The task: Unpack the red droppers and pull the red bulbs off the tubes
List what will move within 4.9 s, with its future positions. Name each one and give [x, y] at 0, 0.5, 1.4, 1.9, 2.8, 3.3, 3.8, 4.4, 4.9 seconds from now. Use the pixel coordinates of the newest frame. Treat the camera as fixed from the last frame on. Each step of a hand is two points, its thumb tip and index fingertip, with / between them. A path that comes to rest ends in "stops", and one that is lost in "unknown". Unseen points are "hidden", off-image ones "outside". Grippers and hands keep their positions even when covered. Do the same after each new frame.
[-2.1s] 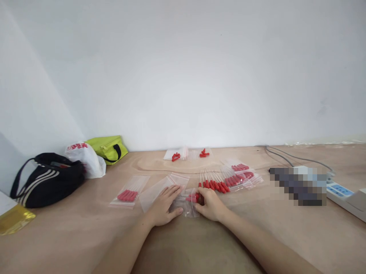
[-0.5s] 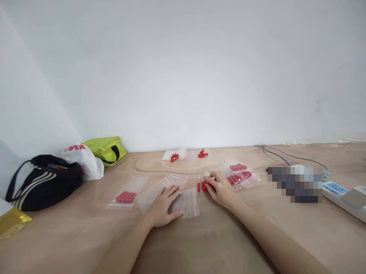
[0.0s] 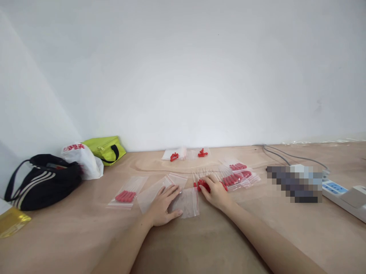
clear zip bag: [182, 203] [174, 205] [169, 191] [164, 190] stops
clear zip bag: [128, 193] [128, 193] [128, 193] [145, 195] [181, 201] [180, 199] stops
bunch of red droppers: [122, 195] [122, 195] [122, 195] [142, 198] [184, 205] [186, 202] [184, 204] [185, 201] [185, 201]
bunch of red droppers: [130, 195] [130, 195] [130, 195] [149, 197] [189, 201] [190, 199] [189, 199] [189, 196] [187, 197]
left hand: [181, 213]/[182, 190] [171, 191]/[170, 191] [167, 194]/[165, 185] unknown
right hand: [202, 186]/[199, 182] [187, 211]/[187, 204] [205, 210]/[202, 212] [204, 210]/[203, 212] [199, 207]/[193, 202] [197, 204]/[194, 206] [196, 204]/[195, 207] [193, 199]/[192, 203] [195, 204]/[192, 209]

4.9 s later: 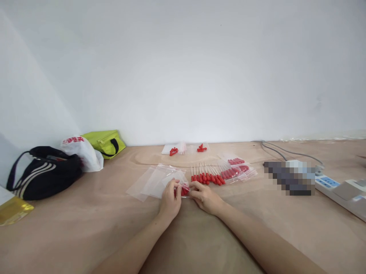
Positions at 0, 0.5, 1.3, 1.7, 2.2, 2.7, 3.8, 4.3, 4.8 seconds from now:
bunch of red droppers: [184, 193] [182, 195] [181, 194] [179, 194] [181, 190] [184, 192] [214, 163] [197, 176] [197, 175]
left hand: [180, 187]/[182, 190] [178, 199]/[186, 187] [178, 194]/[183, 186] [175, 191]/[184, 185] [176, 194]/[182, 184] [173, 195]/[182, 182] [181, 199]/[180, 183] [182, 201]/[181, 184] [180, 202]/[183, 189]
right hand: [193, 196]/[190, 201] [195, 191]/[189, 191] [187, 199]/[185, 188] [183, 199]/[181, 189] [187, 193]/[181, 189] [185, 195]/[179, 190] [214, 163]/[214, 162] [193, 178]/[193, 176] [183, 196]/[185, 194]

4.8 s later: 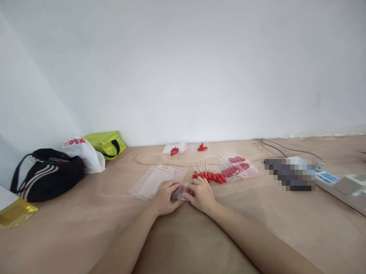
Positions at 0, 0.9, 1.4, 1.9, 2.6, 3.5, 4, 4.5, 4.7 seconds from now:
clear zip bag: [180, 192] [179, 195] [181, 192] [180, 195] [179, 196] [175, 194] [161, 183] stops
bunch of red droppers: [183, 190] [188, 195] [202, 173] [196, 173] [192, 177] [196, 175] stops
red-bulb dropper: hidden hidden hidden hidden [180, 172] [180, 172] [180, 172] [181, 173] [188, 173]
left hand: [182, 200]/[185, 188] [186, 207]/[185, 184] [187, 206]/[184, 180] [186, 201]/[187, 185] [184, 204]/[191, 195] [181, 187]/[178, 185] [168, 181]/[166, 170] [185, 180]/[185, 171] [189, 180]/[190, 170]
right hand: [185, 194]/[186, 193] [190, 199]/[190, 194] [202, 174]/[204, 173] [192, 170]/[191, 168] [187, 179]/[188, 181] [198, 206]/[194, 201] [198, 204]/[195, 201] [223, 168]/[219, 167] [236, 165]/[233, 161]

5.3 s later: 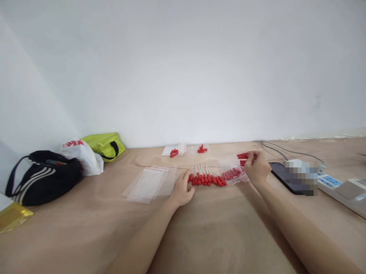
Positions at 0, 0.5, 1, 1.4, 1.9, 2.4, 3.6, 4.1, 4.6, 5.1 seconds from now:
clear zip bag: [236, 161] [206, 207] [199, 213] [194, 207] [197, 209] [195, 207] [196, 209] [196, 207] stops
bunch of red droppers: [242, 159] [216, 202] [206, 213] [198, 207] [200, 211] [199, 208] [199, 212] [201, 207] [198, 204] [199, 202]
left hand: [192, 187]/[192, 169] [178, 184]/[184, 179] [190, 211]/[195, 201] [200, 208]/[206, 196] [201, 196]/[210, 197] [199, 194]/[205, 199] [205, 201]/[203, 206] [197, 206]/[201, 197] [194, 212]/[196, 193] [192, 211]/[197, 196]
right hand: [249, 154]/[249, 155] [217, 178]/[220, 184] [212, 207]/[213, 194] [201, 199]/[209, 188] [201, 199]/[211, 188] [207, 203]/[206, 201] [209, 204]/[213, 210] [213, 205]/[210, 207] [206, 215]/[205, 203] [207, 211]/[208, 208]

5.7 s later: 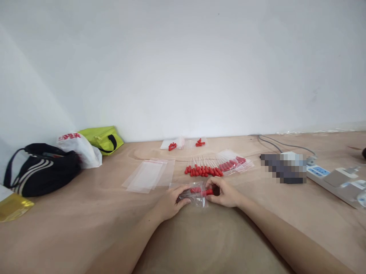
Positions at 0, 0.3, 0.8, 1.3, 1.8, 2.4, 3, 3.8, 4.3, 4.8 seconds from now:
clear zip bag: [193, 195] [193, 195] [194, 195] [188, 196] [188, 196] [188, 196] [188, 196] [183, 193] [190, 195] [186, 198]
bunch of red droppers: [203, 191] [205, 193] [229, 163] [217, 159] [197, 168] [192, 170] stops
red-bulb dropper: hidden hidden hidden hidden [185, 171] [179, 166] [177, 168] [171, 164] [171, 164] [170, 162]
pair of red droppers: hidden hidden [199, 185] [202, 192] [202, 192] [202, 192] [203, 192] [198, 188] [196, 193] [199, 194]
left hand: [189, 200]/[193, 188] [188, 200]/[192, 188] [188, 185]/[190, 177] [198, 176]/[198, 168] [190, 176]/[190, 168] [181, 169]/[182, 165] [180, 174]/[179, 166] [184, 200]/[187, 185] [184, 193]/[187, 181] [166, 165]/[168, 163]
right hand: [208, 197]/[208, 192] [209, 198]/[206, 194] [230, 164]/[231, 163] [217, 159]/[218, 160] [196, 169]/[194, 165] [210, 186]/[209, 185] [211, 200]/[209, 193] [206, 192]/[202, 190] [198, 197]/[203, 195] [204, 198]/[205, 197]

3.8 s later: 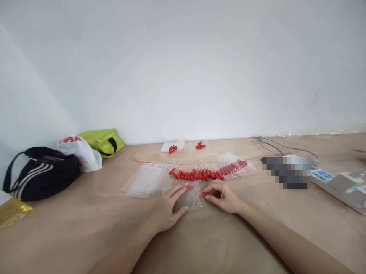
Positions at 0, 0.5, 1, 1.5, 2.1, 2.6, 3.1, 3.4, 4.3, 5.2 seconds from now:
clear zip bag: [184, 197] [191, 200] [187, 203] [190, 194] [186, 198] [192, 197] [190, 199] [177, 206] [150, 180] [148, 180]
pair of red droppers: [198, 193] [197, 198] [200, 199] [203, 187] [201, 196] [218, 176] [191, 169] [185, 173] hidden hidden
clear zip bag of red droppers: [229, 168] [229, 168] [229, 168] [229, 168] [229, 168] [229, 168] [229, 168] [229, 168] [228, 168] [192, 207]
left hand: [185, 205]/[188, 189] [184, 197]/[188, 185] [166, 169]/[169, 166] [177, 174]/[175, 171] [175, 166]/[174, 164] [189, 209]/[197, 196] [181, 192]/[181, 185] [168, 198]/[166, 196] [163, 186]/[163, 183] [174, 190]/[178, 186]
right hand: [206, 197]/[203, 195] [199, 202]/[204, 200] [205, 203]/[206, 202] [205, 191]/[204, 189] [198, 197]/[204, 194] [219, 173]/[220, 172] [191, 170]/[184, 169] [185, 177]/[182, 175] [237, 174]/[229, 169] [203, 187]/[204, 195]

